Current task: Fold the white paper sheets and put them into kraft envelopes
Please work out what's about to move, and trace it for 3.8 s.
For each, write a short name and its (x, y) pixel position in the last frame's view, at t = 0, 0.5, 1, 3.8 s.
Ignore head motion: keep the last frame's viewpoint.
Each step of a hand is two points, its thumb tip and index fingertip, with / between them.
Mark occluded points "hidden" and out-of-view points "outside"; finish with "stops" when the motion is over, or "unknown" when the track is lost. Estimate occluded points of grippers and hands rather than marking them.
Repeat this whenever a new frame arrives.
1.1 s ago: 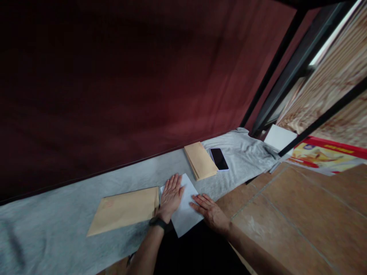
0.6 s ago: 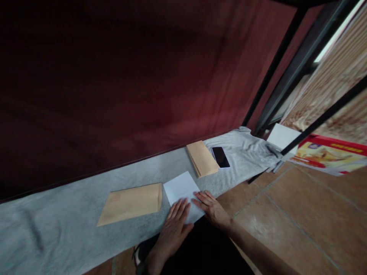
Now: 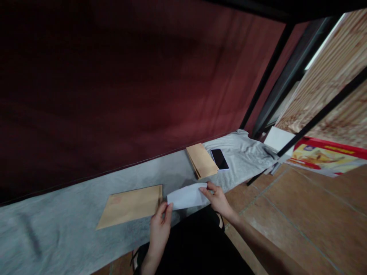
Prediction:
folded white paper sheet: (188, 196) (180, 192) (182, 193) (171, 197)
left hand: (171, 205)/(172, 205) (168, 185)/(170, 184) (169, 184)/(168, 183) (147, 214)/(148, 184)
right hand: (200, 188)/(203, 194) (183, 189)/(181, 176) (195, 199)/(194, 186) (184, 197)/(181, 200)

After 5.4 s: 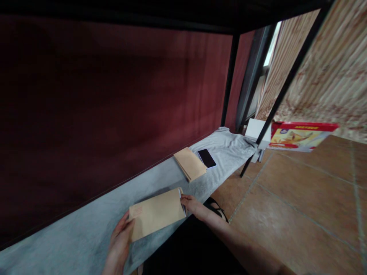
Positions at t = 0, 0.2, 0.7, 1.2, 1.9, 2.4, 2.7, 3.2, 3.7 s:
kraft envelope: (157, 213) (161, 208) (163, 204) (165, 188) (170, 180) (180, 176) (186, 175) (189, 169) (188, 165)
right hand: (176, 199)/(176, 205) (179, 198)/(179, 203) (185, 194)/(183, 186) (187, 190)/(188, 188) (188, 197)/(187, 185) (195, 190)/(194, 183) (201, 184)/(196, 187) (199, 177)/(194, 174) (204, 169)/(203, 173)

